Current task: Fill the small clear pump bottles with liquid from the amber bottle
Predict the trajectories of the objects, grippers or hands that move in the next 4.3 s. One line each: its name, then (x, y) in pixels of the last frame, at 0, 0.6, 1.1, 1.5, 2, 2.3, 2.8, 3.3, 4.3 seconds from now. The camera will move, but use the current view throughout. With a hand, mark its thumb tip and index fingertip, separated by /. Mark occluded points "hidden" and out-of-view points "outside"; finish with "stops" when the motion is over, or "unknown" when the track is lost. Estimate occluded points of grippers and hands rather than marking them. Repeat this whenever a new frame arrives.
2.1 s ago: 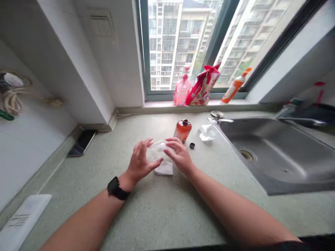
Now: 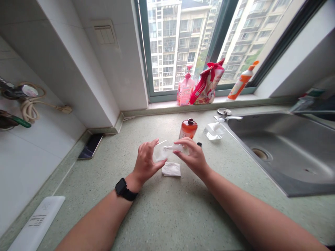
small clear square bottle: (160, 151) (155, 147) (161, 147) (161, 147) (160, 149) (161, 148) (160, 149) (161, 149) (163, 149)
white pump head with tube: (177, 148) (183, 146) (223, 142) (218, 147) (215, 147) (214, 151) stops
amber bottle: (188, 130) (188, 130) (188, 130) (188, 130) (188, 130) (188, 130) (187, 132) (185, 133) (179, 137)
left hand: (165, 158)/(159, 140) (159, 154)/(152, 138) (161, 155)/(151, 137) (161, 156)/(151, 137) (161, 155)/(151, 137) (160, 155)/(152, 138) (161, 159)/(153, 141) (160, 160)/(155, 148) (165, 160)/(157, 146)
right hand: (173, 151)/(174, 145) (180, 149)/(179, 145) (218, 145)/(216, 145) (215, 149)/(214, 149) (216, 145)/(213, 143) (205, 139)/(206, 130) (181, 136)/(193, 125) (179, 140)/(189, 129) (182, 141)/(180, 130)

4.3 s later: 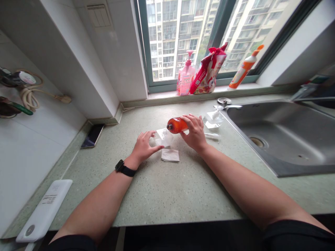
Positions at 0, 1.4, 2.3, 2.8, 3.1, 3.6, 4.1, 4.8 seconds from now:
right hand: (181, 130)/(179, 118) (187, 128)/(179, 117) stops

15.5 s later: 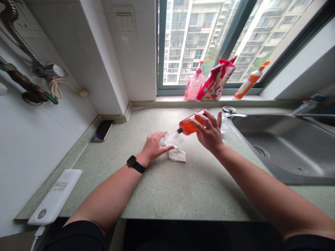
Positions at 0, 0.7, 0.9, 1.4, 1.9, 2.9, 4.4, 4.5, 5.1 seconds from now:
right hand: (198, 128)/(188, 119) (198, 128)/(188, 119) (198, 127)/(189, 119) (198, 127)/(188, 119) (198, 126)/(187, 119) (198, 125)/(186, 119) (198, 125)/(184, 119) stops

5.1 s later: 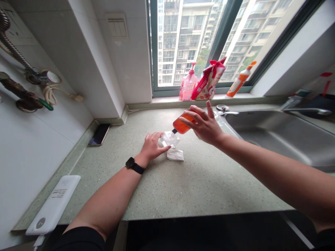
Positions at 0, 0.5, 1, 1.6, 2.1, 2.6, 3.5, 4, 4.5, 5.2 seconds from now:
amber bottle: (184, 123) (183, 123) (181, 123) (179, 124) (179, 124) (183, 125) (196, 119) (199, 122) (192, 125) (194, 125)
right hand: (192, 124)/(177, 120) (193, 123)/(177, 121) (190, 123)/(173, 122) (187, 122)/(172, 123) (186, 123)/(171, 123) (191, 126)/(176, 120) (192, 128)/(200, 114) (193, 128)/(201, 118) (188, 132)/(193, 122) (222, 113)/(218, 115)

